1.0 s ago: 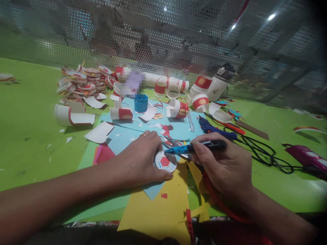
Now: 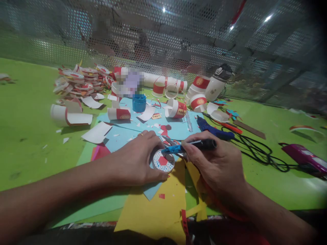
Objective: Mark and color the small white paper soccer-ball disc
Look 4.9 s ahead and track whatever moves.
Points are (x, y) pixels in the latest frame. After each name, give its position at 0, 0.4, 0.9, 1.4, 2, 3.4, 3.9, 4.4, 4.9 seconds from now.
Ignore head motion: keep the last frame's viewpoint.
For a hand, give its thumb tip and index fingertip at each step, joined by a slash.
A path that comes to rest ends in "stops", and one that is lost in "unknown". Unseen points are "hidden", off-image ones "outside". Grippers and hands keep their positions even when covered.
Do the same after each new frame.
right hand: (183, 143)/(184, 147) (190, 141)/(192, 144) (185, 142)/(188, 146) (184, 142)/(187, 147) (186, 141)/(190, 146) (185, 143)/(188, 148) (182, 145)/(185, 150) (191, 141)/(193, 147) (185, 143)/(189, 148)

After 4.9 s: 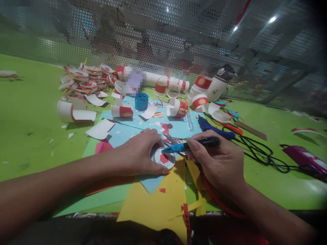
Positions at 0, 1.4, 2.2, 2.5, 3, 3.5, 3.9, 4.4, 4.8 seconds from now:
right hand: (186, 140)/(190, 146) (189, 133)/(195, 145) (183, 131)/(193, 146) (181, 129)/(193, 144) (197, 129)/(200, 147) (185, 136)/(191, 146) (183, 137)/(189, 147) (191, 133)/(195, 144) (188, 136)/(193, 147)

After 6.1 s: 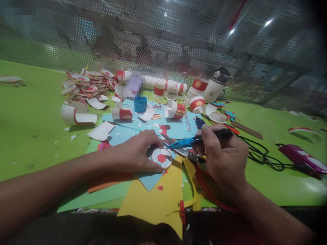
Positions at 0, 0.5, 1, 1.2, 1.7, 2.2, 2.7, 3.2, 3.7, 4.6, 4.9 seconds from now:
black marker with blue paint-covered tip: (199, 140) (199, 128) (198, 128) (196, 127) (202, 117) (150, 81) (144, 90) (147, 87) (160, 79) (190, 84) (210, 119)
left hand: (164, 169)/(162, 150) (163, 174)/(160, 150) (164, 178)/(160, 151) (163, 180)/(165, 150) (161, 176)/(165, 151) (162, 175)/(163, 152) (161, 174)/(162, 152) (161, 173)/(161, 153) (161, 173)/(162, 152) (161, 172)/(161, 153) (163, 170)/(161, 150)
right hand: (198, 127)/(199, 141) (205, 122)/(197, 125) (200, 126)/(196, 126) (200, 126)/(196, 126) (206, 110)/(202, 113) (146, 73)/(148, 81) (138, 87)/(141, 89) (142, 83)/(145, 86) (155, 72)/(157, 77) (194, 70)/(193, 82) (221, 102)/(210, 110)

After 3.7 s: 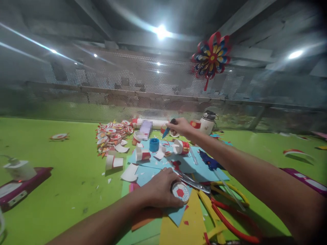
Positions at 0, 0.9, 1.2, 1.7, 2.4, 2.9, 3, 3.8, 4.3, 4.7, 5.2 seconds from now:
black marker with blue paint-covered tip: (169, 128) (191, 134) (210, 158) (200, 175) (198, 179) (196, 179) (196, 179) (198, 178) (197, 181) (201, 178) (199, 179)
right hand: (165, 125)/(166, 126) (191, 126)/(193, 133) (212, 148)/(208, 152) (197, 174)/(198, 173) (193, 181)/(194, 178) (193, 181)/(192, 178) (192, 180)/(192, 178) (194, 178)/(195, 178) (192, 182)/(194, 180) (196, 177)/(198, 177) (195, 178)/(197, 179)

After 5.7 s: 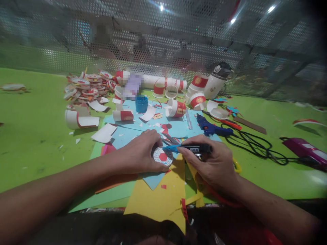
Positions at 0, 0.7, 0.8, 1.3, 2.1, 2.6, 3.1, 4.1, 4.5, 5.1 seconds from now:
black marker with blue paint-covered tip: (187, 149) (191, 146) (190, 146) (189, 146) (195, 145) (187, 145) (185, 146) (190, 143) (187, 145) (187, 145)
right hand: (180, 148)/(183, 147) (184, 143)/(188, 146) (184, 143)/(188, 146) (183, 144)/(186, 147) (188, 142)/(191, 145) (181, 144)/(184, 146) (178, 145)/(182, 147) (185, 140)/(188, 144) (182, 142)/(185, 146) (180, 143)/(186, 149)

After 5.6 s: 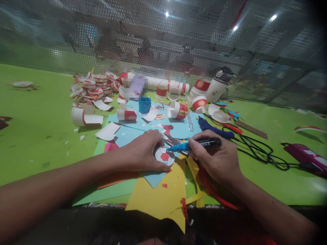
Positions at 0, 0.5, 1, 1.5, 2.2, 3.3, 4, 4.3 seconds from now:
black marker with blue paint-covered tip: (194, 144) (191, 147) (191, 146) (190, 148) (191, 149) (191, 146) (189, 148) (188, 152)
left hand: (169, 170)/(161, 151) (169, 169)/(161, 150) (169, 170)/(161, 150) (168, 174)/(164, 152) (166, 172)/(168, 151) stops
right hand: (189, 140)/(192, 145) (186, 142)/(189, 148) (186, 141)/(190, 148) (184, 144)/(187, 151) (185, 144)/(188, 151) (185, 143)/(189, 147) (183, 147)/(185, 148) (182, 153)/(183, 153)

